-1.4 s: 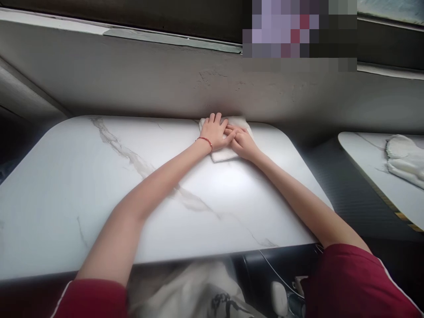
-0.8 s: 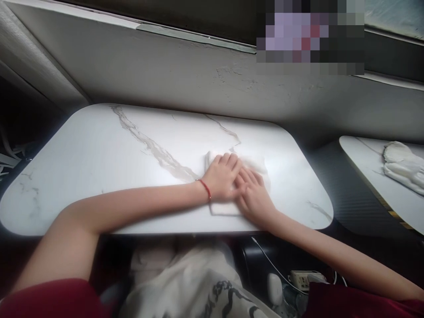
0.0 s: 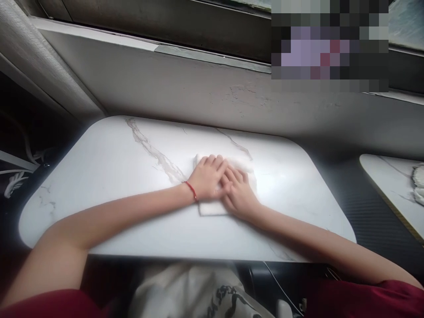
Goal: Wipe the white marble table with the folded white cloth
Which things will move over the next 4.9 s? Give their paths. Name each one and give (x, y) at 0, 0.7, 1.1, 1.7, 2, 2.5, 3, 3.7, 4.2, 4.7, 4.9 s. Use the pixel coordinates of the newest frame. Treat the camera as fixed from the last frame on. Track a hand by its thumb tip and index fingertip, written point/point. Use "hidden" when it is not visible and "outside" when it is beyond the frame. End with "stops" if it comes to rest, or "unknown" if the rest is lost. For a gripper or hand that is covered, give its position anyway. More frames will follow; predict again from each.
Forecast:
folded white cloth: (225, 184) (188, 142) (180, 220) (145, 190) (145, 158) (130, 141) (121, 137) (117, 148) (117, 174) (149, 200) (152, 179)
left hand: (228, 183)/(226, 163) (187, 136)/(189, 128) (175, 212)/(190, 187) (138, 171)/(153, 165) (136, 138)/(150, 140) (117, 123)/(128, 123) (109, 123)/(121, 121) (105, 135)/(115, 131) (106, 162)/(116, 152) (140, 189)/(143, 172) (145, 170)/(148, 158)
right hand: (221, 188)/(213, 170) (184, 145)/(180, 139) (164, 233)/(165, 206) (123, 201)/(128, 176) (127, 162)/(132, 148) (113, 145)/(116, 135) (100, 142)/(107, 132) (96, 155)/(100, 144) (98, 184)/(100, 168) (132, 216)/(129, 200) (140, 193)/(134, 182)

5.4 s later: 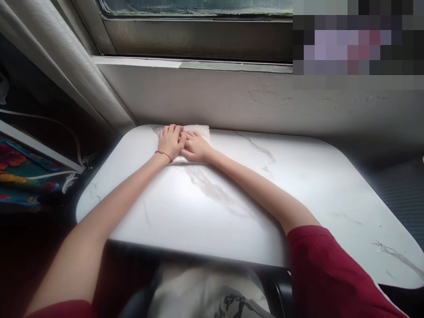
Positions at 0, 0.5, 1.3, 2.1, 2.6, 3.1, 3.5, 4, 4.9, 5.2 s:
folded white cloth: (185, 144) (185, 136) (202, 189) (241, 161) (242, 144) (241, 145) (259, 170) (288, 220) (302, 150) (309, 150)
left hand: (183, 135)/(183, 131) (184, 124)/(184, 123) (200, 180)/(195, 165) (240, 157)/(236, 149) (244, 137)/(239, 132) (244, 138)/(238, 132) (267, 163)/(258, 154) (311, 238)/(290, 204) (313, 150)/(298, 137) (319, 150)/(305, 137)
right hand: (180, 149)/(177, 145) (182, 139)/(179, 137) (193, 199)/(186, 181) (233, 168)/(225, 159) (238, 148)/(228, 140) (239, 148)/(228, 140) (256, 176)/(243, 162) (288, 231)/(279, 204) (303, 151)/(296, 140) (313, 150)/(303, 140)

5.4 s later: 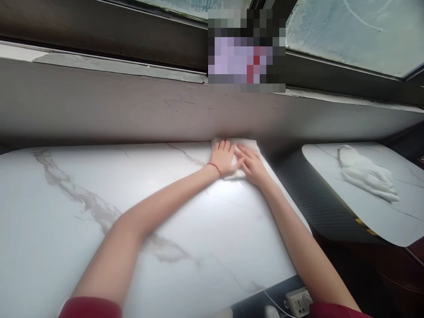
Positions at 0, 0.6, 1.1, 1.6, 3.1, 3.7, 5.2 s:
folded white cloth: (237, 159) (239, 159) (261, 205) (227, 235) (194, 189) (178, 274) (115, 167)
left hand: (243, 159)/(232, 147) (242, 159)/(233, 151) (271, 209)/(257, 190) (232, 236)/(232, 208) (186, 189)/(187, 171) (174, 303)/(171, 233) unknown
right hand: (239, 160)/(230, 149) (240, 161)/(231, 152) (265, 210)/(253, 192) (233, 248)/(220, 224) (190, 199)/(185, 180) (175, 288)/(159, 250) (92, 181)/(99, 161)

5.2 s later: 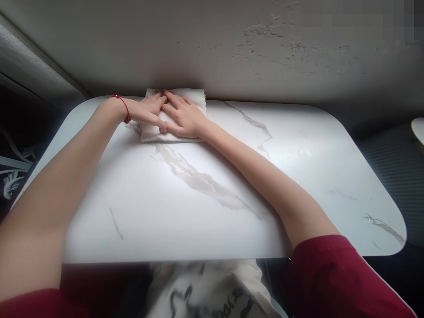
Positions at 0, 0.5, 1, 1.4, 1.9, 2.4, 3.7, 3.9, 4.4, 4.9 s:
folded white cloth: (173, 115) (174, 114) (165, 141) (139, 205) (108, 213) (103, 150) (129, 129) (145, 155) (192, 190) (210, 133)
right hand: (157, 124)/(158, 108) (157, 125)/(157, 112) (146, 148)/(143, 134) (113, 233)/(111, 200) (77, 245)/(77, 207) (76, 162)/(81, 140) (113, 141)/(109, 121) (132, 167)/(123, 142) (178, 211)/(161, 177) (200, 145)/(189, 126)

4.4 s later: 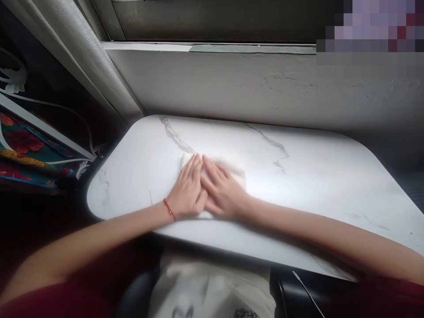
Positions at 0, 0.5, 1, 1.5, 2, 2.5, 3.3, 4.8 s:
folded white cloth: (213, 185) (232, 145) (243, 135) (243, 133) (243, 137) (280, 196) (331, 146) (367, 173)
left hand: (204, 191)/(206, 157) (228, 149)/(231, 131) (240, 136)/(243, 120) (241, 135)/(242, 120) (242, 141)/(243, 124) (281, 208)/(280, 175) (328, 147)/(329, 131) (368, 172)/(356, 149)
right hand: (200, 200)/(191, 171) (223, 154)/(216, 138) (237, 140)/(228, 130) (235, 140)/(230, 132) (237, 146)/(232, 132) (272, 209)/(266, 176) (320, 152)/(314, 136) (364, 182)/(352, 158)

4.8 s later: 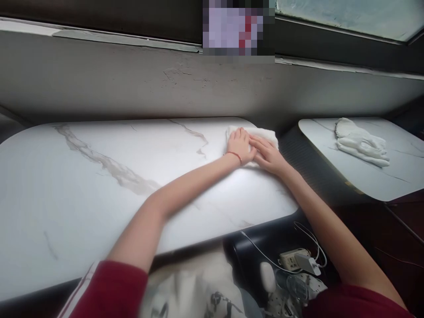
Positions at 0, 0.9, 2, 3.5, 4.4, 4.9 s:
folded white cloth: (253, 148) (217, 157) (188, 133) (160, 195) (124, 140) (124, 135)
left hand: (253, 147)/(246, 132) (217, 161)/(211, 141) (187, 133)/(182, 123) (156, 195)/(155, 170) (120, 140)/(116, 127) (121, 135)/(116, 124)
right hand: (253, 154)/(244, 139) (216, 165)/(205, 147) (188, 138)/(178, 126) (157, 206)/(140, 179) (121, 148)/(112, 134) (120, 141)/(111, 130)

